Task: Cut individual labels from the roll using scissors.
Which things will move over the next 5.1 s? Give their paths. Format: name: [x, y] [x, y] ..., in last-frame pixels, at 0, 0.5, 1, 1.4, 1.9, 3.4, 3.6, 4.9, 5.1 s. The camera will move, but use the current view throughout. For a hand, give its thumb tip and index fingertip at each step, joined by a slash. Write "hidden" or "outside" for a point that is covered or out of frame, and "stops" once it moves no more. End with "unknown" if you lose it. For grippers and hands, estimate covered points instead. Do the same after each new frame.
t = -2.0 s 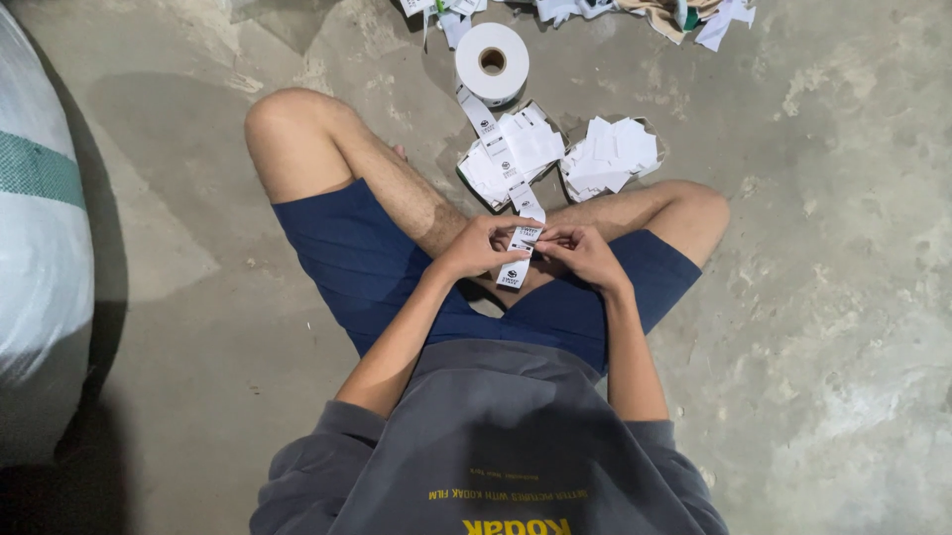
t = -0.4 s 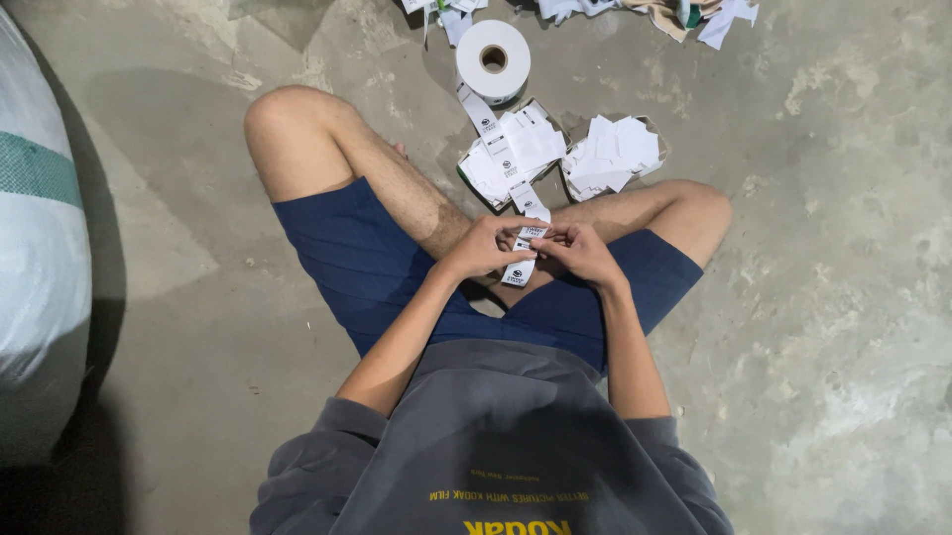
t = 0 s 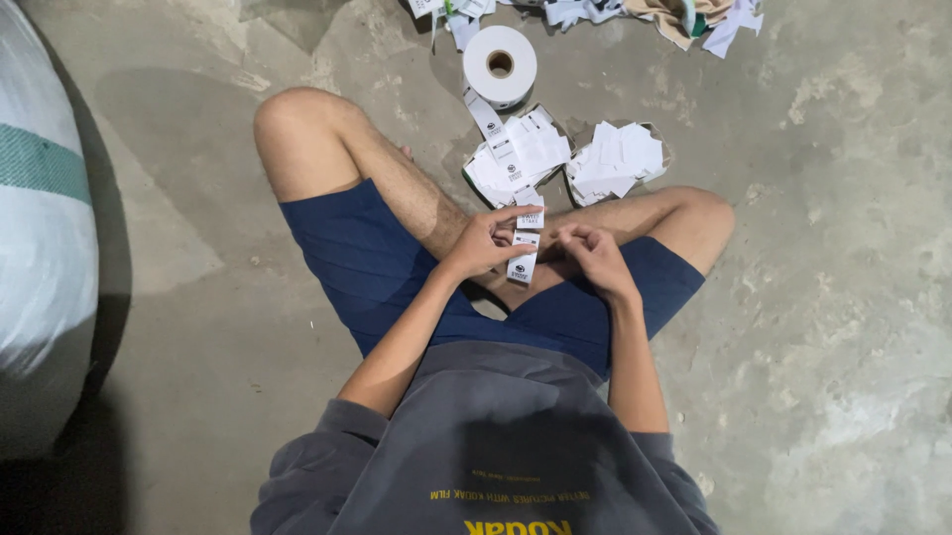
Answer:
printed white label strip: [528, 213] [512, 192] [503, 220] [512, 241] [524, 247] [527, 228] stops
small red-handled scissors: [565, 238] [584, 223] [631, 175] [654, 169] [569, 229] [548, 236] stops
cut white label: [522, 259] [545, 229] [589, 182] [605, 144] stops
left hand: [529, 252]/[535, 210] [520, 216]/[527, 193] [516, 278]/[527, 265] [534, 317]/[546, 261] [519, 282]/[517, 220] [525, 249]/[535, 211] [526, 253]/[539, 216] stops
right hand: [557, 232]/[553, 237] [558, 226]/[559, 231] [605, 174]/[609, 187] [638, 161]/[641, 177] [533, 231]/[544, 252] [546, 237]/[542, 235] stops

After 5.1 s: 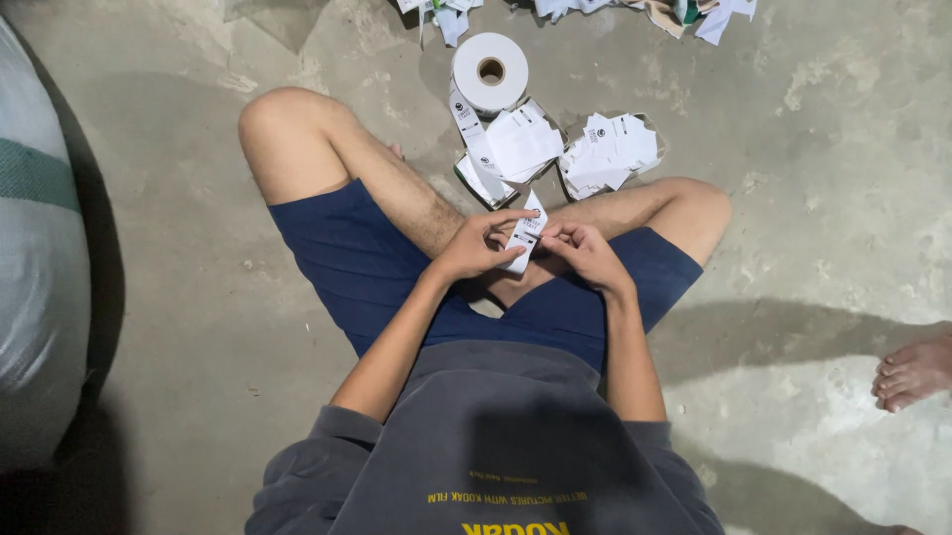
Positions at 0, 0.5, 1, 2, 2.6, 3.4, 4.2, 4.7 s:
printed white label strip: [525, 229] [524, 225] [523, 229] [524, 231] [526, 231] [528, 237] [523, 196] [484, 202]
small red-handled scissors: [546, 238] [549, 231] [548, 232] [548, 235] [549, 237] [548, 241] [559, 224] [639, 144]
cut white label: hidden hidden hidden hidden hidden hidden [519, 242] [596, 148]
left hand: [524, 251]/[536, 212] [521, 248]/[529, 206] [523, 250]/[532, 208] [521, 251]/[532, 210] [523, 253]/[535, 212] [524, 259]/[536, 222] [530, 250]/[528, 191] [489, 259]/[473, 232]
right hand: [538, 236]/[534, 235] [549, 232]/[544, 237] [545, 234]/[543, 240] [543, 235]/[540, 241] [543, 237]/[541, 242] [538, 239]/[541, 245] [528, 233]/[536, 240] [612, 142]/[617, 157]

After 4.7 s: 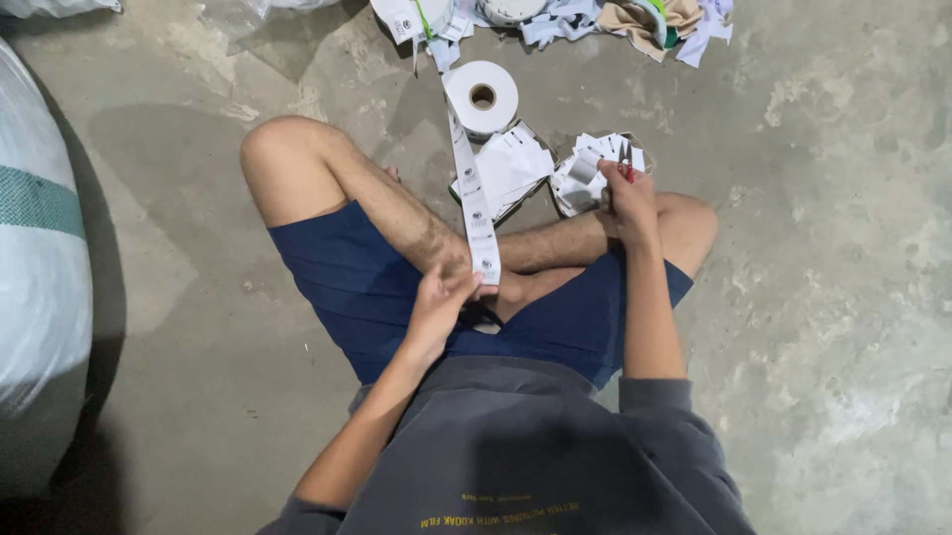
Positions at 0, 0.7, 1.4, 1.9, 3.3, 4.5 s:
white label roll: [482, 98] [465, 114] [462, 113] [490, 35] [505, 58] [505, 58]
printed white label strip: [478, 220] [458, 250] [481, 243] [500, 242] [494, 246] [490, 240]
small red-handled scissors: [625, 162] [559, 156] [534, 145] [572, 105] [549, 213] [542, 253]
larger cardboard box of labels: [509, 172] [506, 170] [523, 164] [527, 157] [495, 168] [495, 168]
left hand: [483, 275]/[467, 249] [475, 311]/[475, 309] [507, 335]/[494, 337] [505, 351]/[487, 353] [492, 264]/[485, 265] [493, 253]/[479, 219]
right hand: [600, 160]/[605, 175] [547, 155]/[545, 172] [513, 156]/[529, 156] [547, 114]/[560, 113] [529, 208]/[536, 240] [539, 246]/[537, 247]

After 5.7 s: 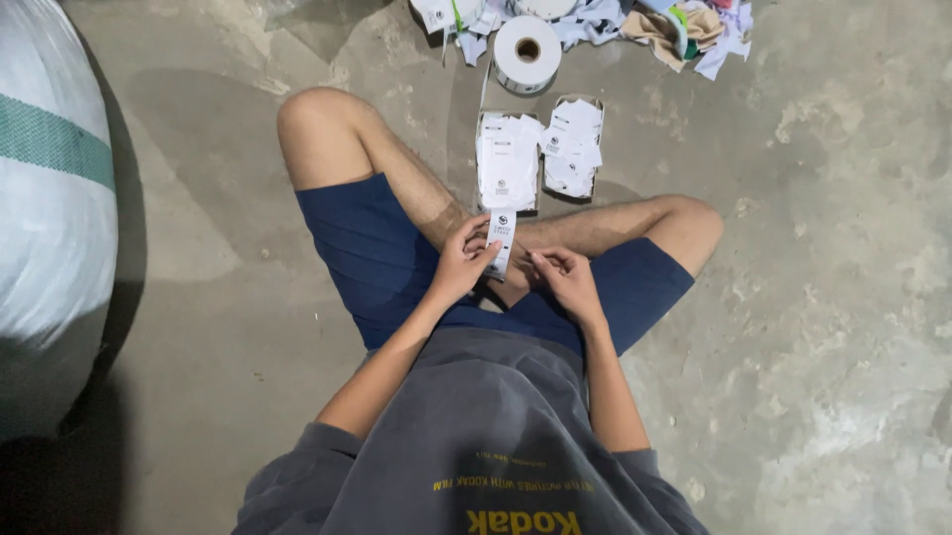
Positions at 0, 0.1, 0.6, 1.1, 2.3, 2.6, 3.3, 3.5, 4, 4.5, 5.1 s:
printed white label strip: [500, 239] [502, 237] [512, 242] [510, 239] [517, 244] [518, 244] [515, 246] [515, 245] [519, 247] stops
left hand: [502, 244]/[492, 213] [505, 244]/[496, 214] [512, 255]/[508, 220] [508, 253]/[504, 216] [518, 265]/[520, 225] [517, 267]/[522, 227] [516, 269]/[515, 228] [516, 268]/[516, 226] [519, 270]/[520, 228] stops
right hand: [531, 253]/[528, 251] [531, 253]/[528, 252] [529, 256]/[527, 249] [531, 256]/[528, 250] [527, 259]/[525, 257] [533, 263]/[530, 264] [538, 255]/[538, 268] [538, 255]/[537, 268] stops

